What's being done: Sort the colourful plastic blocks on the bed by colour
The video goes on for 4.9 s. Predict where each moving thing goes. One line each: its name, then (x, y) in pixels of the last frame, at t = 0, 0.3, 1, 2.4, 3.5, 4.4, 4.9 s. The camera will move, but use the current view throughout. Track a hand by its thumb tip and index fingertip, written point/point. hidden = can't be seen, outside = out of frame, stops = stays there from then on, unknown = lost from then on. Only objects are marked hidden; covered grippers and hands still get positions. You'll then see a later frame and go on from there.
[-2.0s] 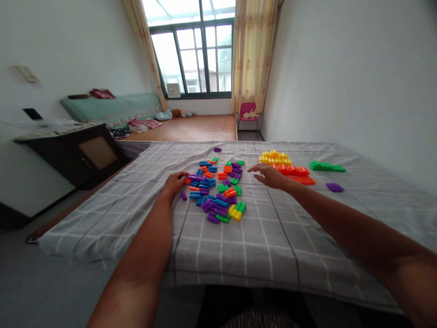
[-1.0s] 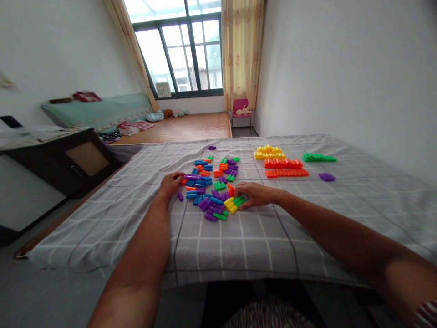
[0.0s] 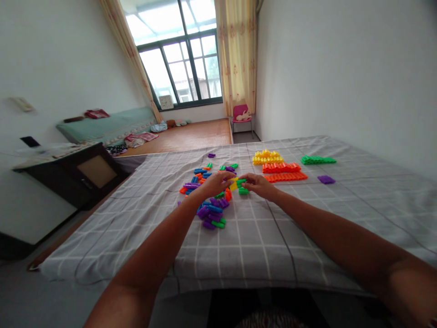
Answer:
yellow block: (234, 185) (222, 181) (212, 181) stops
green block: (243, 191) (243, 191) (243, 191) (278, 153) (328, 156) (332, 156) (332, 156)
green block: (241, 182) (251, 189) (252, 187) (283, 153) (333, 156) (338, 158) (338, 157)
left hand: (234, 182)/(237, 178) (220, 179)/(222, 175) (169, 177)/(170, 172) unknown
right hand: (242, 186)/(239, 181) (251, 187)/(245, 184) (256, 184)/(242, 181) (279, 158)/(279, 153) (325, 160)/(324, 155) (342, 159)/(339, 158) (341, 161)/(337, 155)

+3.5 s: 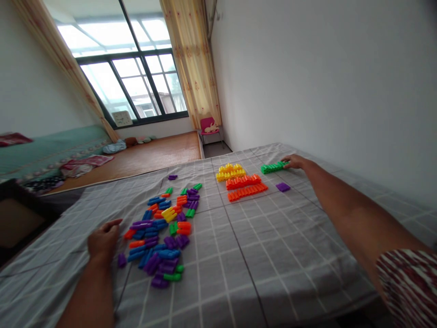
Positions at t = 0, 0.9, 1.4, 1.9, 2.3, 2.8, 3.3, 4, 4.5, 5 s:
green block: (184, 191) (184, 191) (184, 191) (184, 191) (184, 191) (184, 191) (184, 191) (188, 193) (186, 194) (196, 191)
left hand: (118, 227)/(119, 222) (119, 226)/(120, 223) (119, 226)/(122, 223) (120, 226)/(123, 224) (119, 226)/(123, 224) (120, 228)/(124, 224) (122, 228)/(128, 221) (127, 226)/(134, 219) stops
right hand: (282, 168)/(280, 163) (294, 165)/(291, 164) (294, 167)/(290, 162) (293, 166)/(290, 164) (289, 167)/(286, 161) (295, 166)/(291, 160) (281, 159)/(277, 154) (186, 195)/(185, 191) (190, 194)/(186, 189) unknown

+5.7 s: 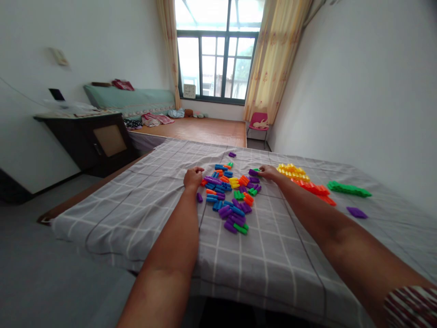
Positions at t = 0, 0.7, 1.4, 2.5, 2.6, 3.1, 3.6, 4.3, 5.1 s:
green block: (257, 170) (252, 169) (259, 174) (265, 179) (265, 179) (269, 175) (274, 171) (346, 195) (348, 194)
green block: hidden hidden hidden (259, 174) (259, 175) (259, 173) (270, 171) (341, 193) (342, 193)
right hand: (255, 174)/(258, 172) (255, 173)/(258, 170) (263, 180)/(257, 173) (260, 177)/(259, 171) (261, 177)/(261, 169) (260, 178)/(261, 171) (274, 172)/(274, 169) (345, 199)/(338, 191) (344, 200)/(347, 195)

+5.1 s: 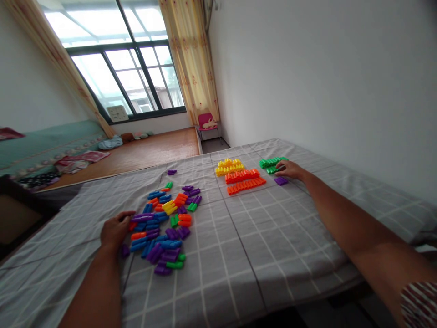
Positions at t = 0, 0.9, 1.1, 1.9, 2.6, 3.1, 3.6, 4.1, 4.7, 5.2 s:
green block: (174, 220) (174, 220) (174, 220) (181, 224) (187, 204) (185, 198) (200, 200) (202, 205) (286, 162) (283, 167)
left hand: (130, 217)/(133, 214) (132, 219)/(137, 215) (132, 219)/(138, 213) (134, 219)/(140, 213) (129, 215)/(136, 209) (174, 211)/(178, 202) (143, 205)/(147, 202) (138, 210)/(141, 207) (137, 210)/(139, 208) (147, 209)/(150, 206)
right hand: (275, 174)/(276, 169) (281, 160)/(279, 158) (240, 176)/(238, 174) (186, 227)/(178, 226) (188, 202)/(186, 205) (186, 204)/(184, 196) (203, 203)/(196, 198) (205, 211)/(196, 205) (284, 166)/(284, 160) (289, 166)/(285, 162)

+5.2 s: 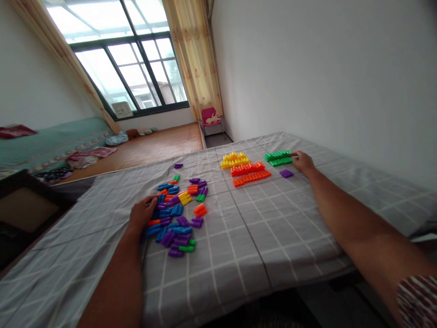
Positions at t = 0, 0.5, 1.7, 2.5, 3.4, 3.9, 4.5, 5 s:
blue block: hidden (194, 210) (177, 193) (273, 187) (269, 195) stops
left hand: (157, 199)/(159, 197) (165, 196)/(170, 195) (139, 201)/(144, 196) (150, 202)/(153, 198) (147, 217)/(152, 212) (143, 219)/(149, 214) (143, 219)/(149, 215) (146, 221)/(151, 217)
right hand: (294, 159)/(290, 155) (248, 165)/(243, 162) (178, 195)/(176, 191) (278, 188)/(269, 182) (265, 191)/(258, 183) (210, 201)/(203, 200) (200, 201)/(195, 198) (218, 206)/(211, 204)

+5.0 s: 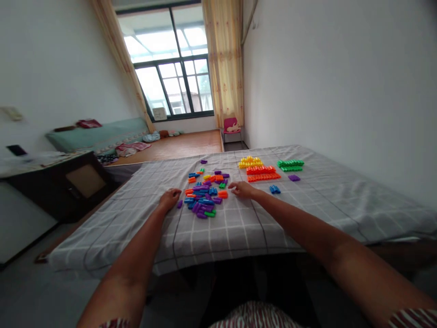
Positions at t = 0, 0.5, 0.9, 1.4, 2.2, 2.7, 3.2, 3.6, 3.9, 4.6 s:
blue block: hidden hidden hidden hidden hidden (196, 190) (232, 183) (247, 189) (244, 189) (279, 186)
purple block: hidden hidden hidden hidden hidden hidden (226, 186) (241, 185) stops
left hand: (179, 194)/(182, 192) (178, 209)/(181, 204) (176, 204)/(180, 200) (184, 193)/(189, 191) (182, 193)/(186, 191) stops
right hand: (233, 192)/(227, 190) (226, 178)/(222, 178) (205, 195)/(205, 195) (217, 184)/(218, 184) (206, 195)/(204, 190) (197, 193)/(195, 193) (237, 185)/(231, 181) (247, 183)/(244, 184) (245, 195)/(240, 187) (282, 193)/(276, 183)

